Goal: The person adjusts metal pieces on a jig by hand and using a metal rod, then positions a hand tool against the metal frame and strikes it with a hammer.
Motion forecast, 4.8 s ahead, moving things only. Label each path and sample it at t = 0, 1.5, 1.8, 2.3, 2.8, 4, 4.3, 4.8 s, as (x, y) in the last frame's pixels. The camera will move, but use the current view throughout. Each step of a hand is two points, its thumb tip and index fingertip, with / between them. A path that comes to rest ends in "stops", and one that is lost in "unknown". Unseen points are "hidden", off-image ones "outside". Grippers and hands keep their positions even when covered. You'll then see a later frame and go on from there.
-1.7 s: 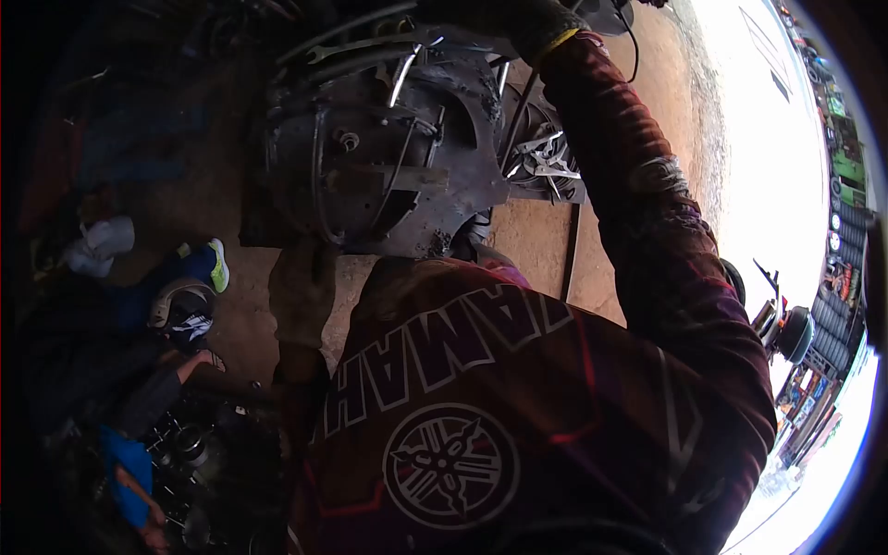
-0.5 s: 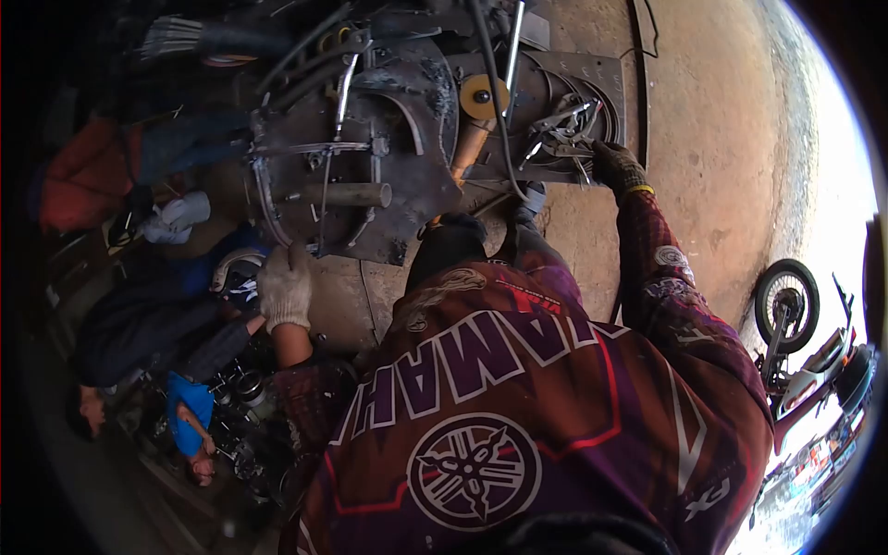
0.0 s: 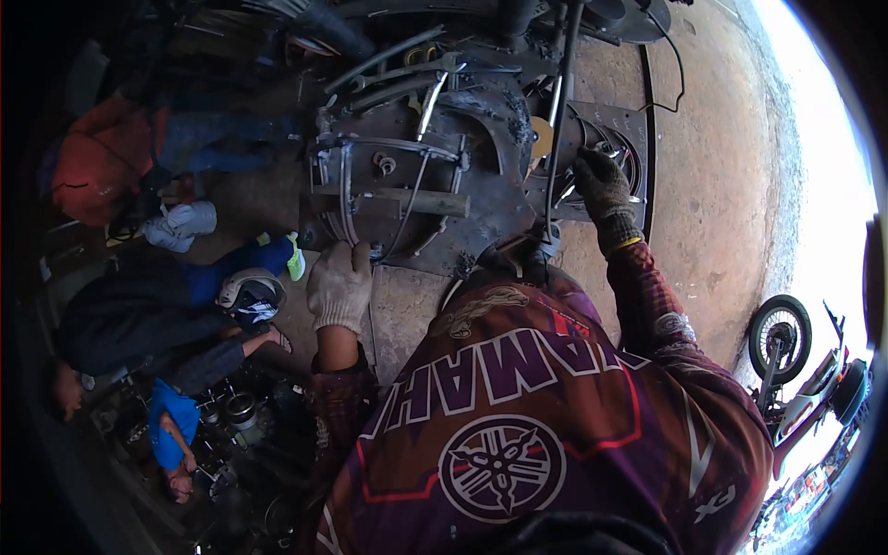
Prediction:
long screwdriver with black and yellow handle: hidden hidden hidden hidden (471, 36) (384, 72) (378, 71) (378, 82)
left hand: (356, 259)/(356, 249) (366, 248)/(356, 259) (366, 245)/(353, 253) (363, 245)/(353, 252) (367, 243)/(355, 251) (362, 246)/(353, 249) stops
right hand: (575, 162)/(577, 154) (487, 114)/(500, 105) (460, 61)/(458, 45) (465, 31)/(458, 17) (500, 128)/(484, 120) (356, 50)/(352, 29) (356, 50)/(352, 27) (353, 50)/(346, 24)

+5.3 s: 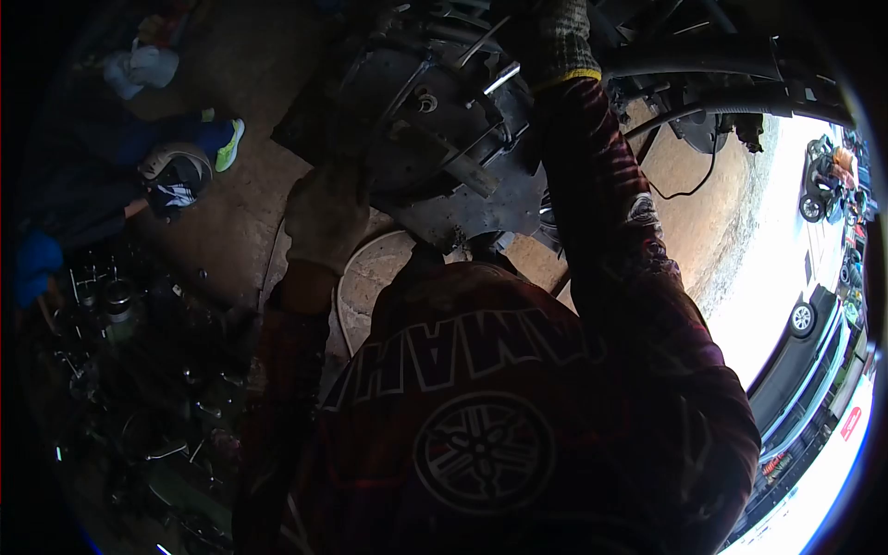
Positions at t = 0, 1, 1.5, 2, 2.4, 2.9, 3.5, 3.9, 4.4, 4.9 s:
curved welded metal frame: (433, 118) (434, 115) (434, 115) (434, 118) (428, 118) (430, 118) (430, 118) (472, 132) stops
long screwdriver with black and yellow handle: (499, 26) (487, 27) (498, 26) (484, 25) (559, 61) (530, 67) (525, 68) (537, 55) (508, 54) (516, 45)
left hand: (357, 179)/(355, 171) (356, 179)/(354, 172) (362, 174)/(353, 166) (372, 179)/(361, 173) (362, 174)/(348, 170) (365, 173)/(349, 174) (366, 180)/(354, 178) (388, 139)/(393, 124) (538, 18)/outside (583, 26)/(565, 19)
right hand: outside (497, 6)/outside outside outside outside (580, 24)/(566, 6) (548, 44)/(548, 25) (542, 40)/(543, 23) (545, 40)/(548, 24) (524, 40)/(529, 27)

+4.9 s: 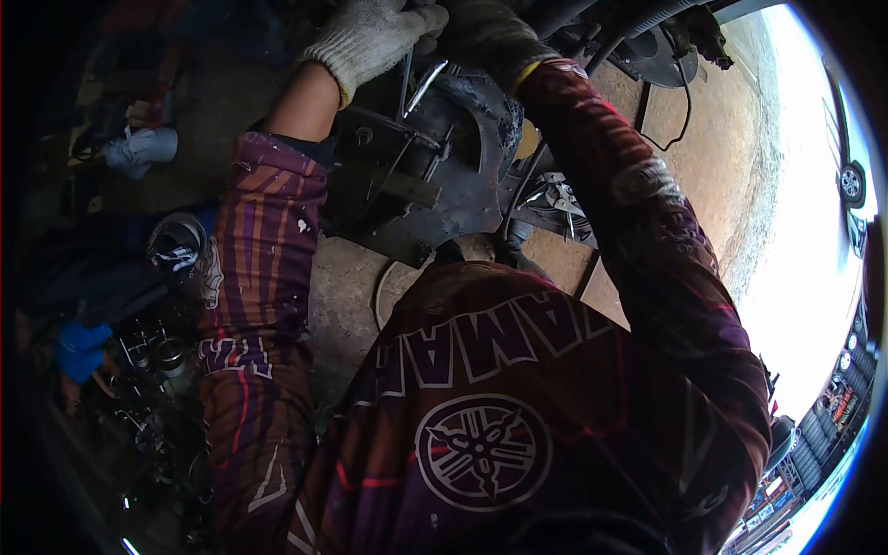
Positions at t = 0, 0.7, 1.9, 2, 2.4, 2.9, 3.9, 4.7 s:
long screwdriver with black and yellow handle: (409, 53) (405, 27) (430, 31) (431, 36) (437, 31) (439, 38) stops
left hand: (440, 9)/(426, 10) (427, 11)/(424, 0) (460, 19)/(444, 20) (458, 19)/(441, 18) (456, 17)/(446, 16) (472, 26)/(456, 24) (466, 25)/(454, 25) (463, 25)/(450, 23)
right hand: (428, 41)/(432, 24) (450, 57)/(443, 47) outside outside outside outside outside outside

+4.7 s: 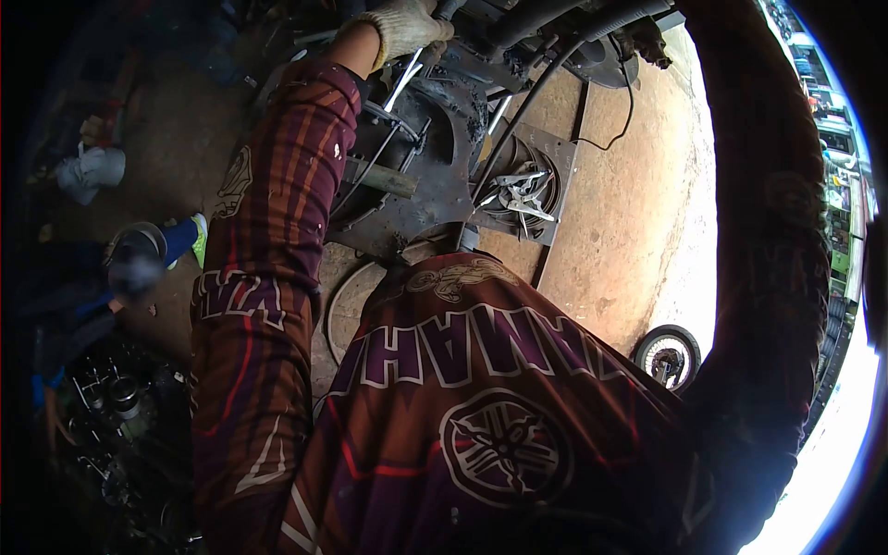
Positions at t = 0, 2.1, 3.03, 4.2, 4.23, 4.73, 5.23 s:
long screwdriver with black and yellow handle: (423, 46) (416, 50) (412, 55) (375, 31) (374, 31) (383, 20) (384, 16)
left hand: (447, 31)/(433, 30) (447, 23)/(446, 26) (437, 37)/(426, 44) outside outside outside/(408, 2) outside/(414, 3)

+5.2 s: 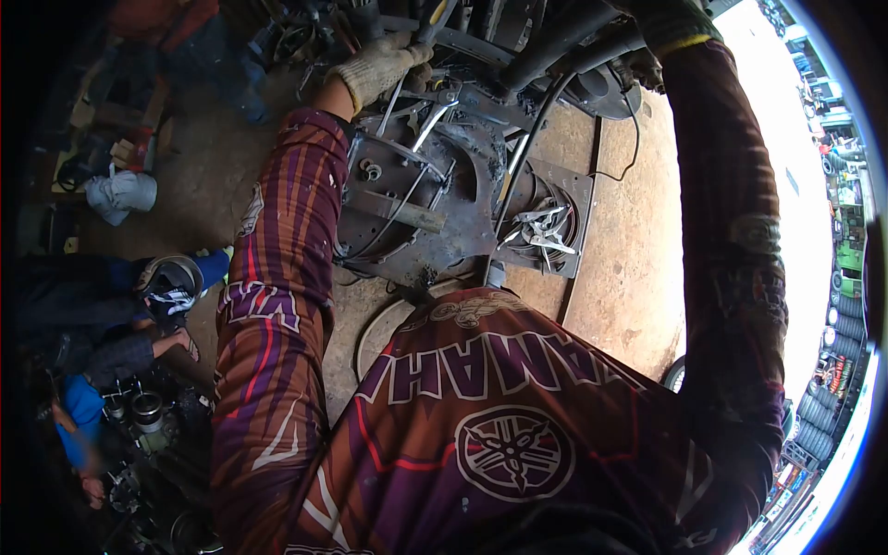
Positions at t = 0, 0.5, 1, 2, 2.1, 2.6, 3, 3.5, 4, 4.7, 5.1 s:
long screwdriver with black and yellow handle: (408, 67) (407, 70) (408, 79) (403, 78) (404, 78) (406, 77) (406, 75) (406, 86) (394, 71) (328, 76) (334, 76)
left hand: (430, 49)/(433, 54) (432, 50)/(436, 53) (433, 50)/(437, 54) (430, 51)/(432, 59) (429, 49)/(432, 56) (437, 53)/(437, 56) (430, 50)/(432, 52) (434, 66)/(431, 74) (417, 38)/(419, 43) (327, 32)/(337, 33) (340, 31)/(348, 37)

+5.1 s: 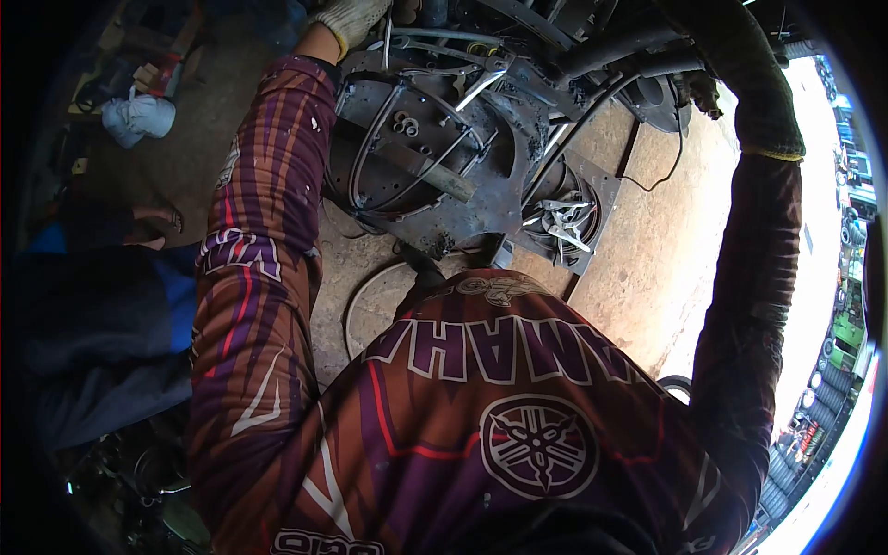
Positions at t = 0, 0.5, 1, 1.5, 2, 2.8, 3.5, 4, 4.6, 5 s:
long screwdriver with black and yellow handle: (388, 19) (411, 7) (430, 14) (427, 21) (429, 18) (429, 19) (434, 17) outside (411, 160) (403, 180)
hammer: hidden outside outside outside hidden hidden hidden (544, 21) hidden hidden
left hand: outside outside outside/(460, 6) outside/(457, 9) outside/(446, 2) outside (459, 7)/(455, 14) outside (423, 166)/(421, 140) (403, 189)/(403, 156)
right hand: (679, 4)/outside outside outside outside outside outside outside (560, 29)/(564, 12) (532, 98)/(537, 63) (481, 247)/(487, 204)

